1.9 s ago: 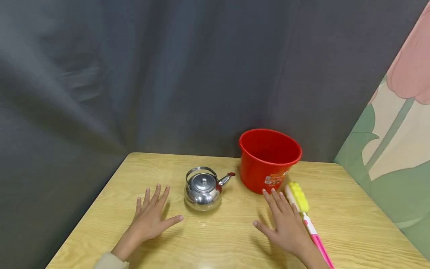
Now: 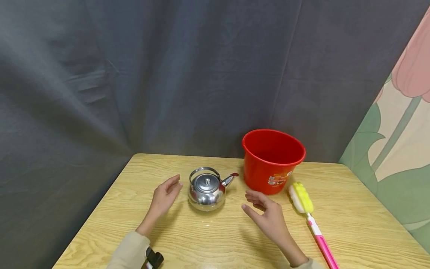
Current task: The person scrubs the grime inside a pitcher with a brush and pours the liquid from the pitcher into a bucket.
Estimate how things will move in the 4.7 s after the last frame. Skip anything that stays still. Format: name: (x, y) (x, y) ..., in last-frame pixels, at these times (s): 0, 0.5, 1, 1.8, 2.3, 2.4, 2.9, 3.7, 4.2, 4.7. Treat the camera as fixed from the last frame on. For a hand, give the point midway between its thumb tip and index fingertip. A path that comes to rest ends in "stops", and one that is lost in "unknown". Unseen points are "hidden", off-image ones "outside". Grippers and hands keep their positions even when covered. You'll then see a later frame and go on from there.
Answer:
left hand: (185, 179) (188, 177) (191, 175) (195, 173) (197, 172) stops
right hand: (249, 199) (243, 199) (236, 196) (226, 191) (221, 188) (221, 187) (219, 184) (215, 182) (211, 180) (211, 179)

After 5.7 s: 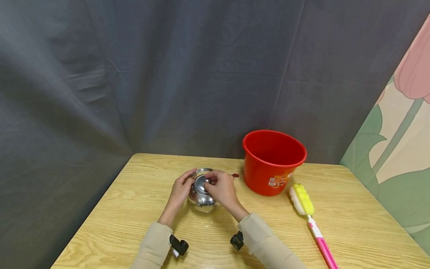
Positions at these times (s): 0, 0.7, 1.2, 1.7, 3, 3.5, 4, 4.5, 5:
round steel teapot lid: (205, 183) (205, 183) (205, 183) (205, 182) (213, 187) (219, 193) (226, 196) (234, 199) (239, 204)
right hand: (210, 180) (210, 180) (210, 179) (211, 178) (222, 185) (227, 189) (233, 194) (241, 198) (246, 202)

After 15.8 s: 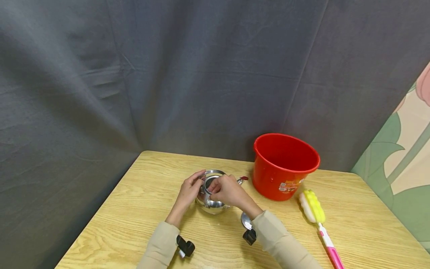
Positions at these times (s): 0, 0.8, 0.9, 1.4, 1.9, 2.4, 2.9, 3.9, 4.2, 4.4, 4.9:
perforated steel strainer cup: (212, 185) (212, 186) (212, 185) (213, 184) (213, 182) (215, 183) (223, 184) (248, 191) (254, 196) (259, 198) (271, 204)
right hand: (214, 195) (216, 195) (216, 195) (216, 193) (216, 191) (219, 190) (225, 194) (251, 204) (257, 209) (262, 211) (273, 216)

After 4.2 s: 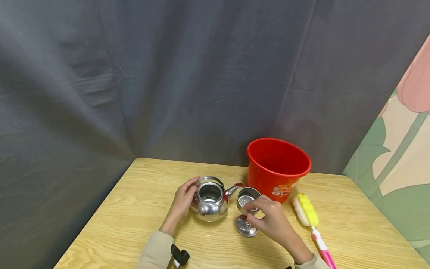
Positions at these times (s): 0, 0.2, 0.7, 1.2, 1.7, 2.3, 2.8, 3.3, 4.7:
perforated steel strainer cup: (249, 200) (253, 201) (265, 207) (270, 212) (272, 217) (271, 221) (271, 224) stops
right hand: (251, 212) (256, 214) (268, 220) (272, 223) (274, 227) (274, 230) (274, 233) (273, 235) (310, 225)

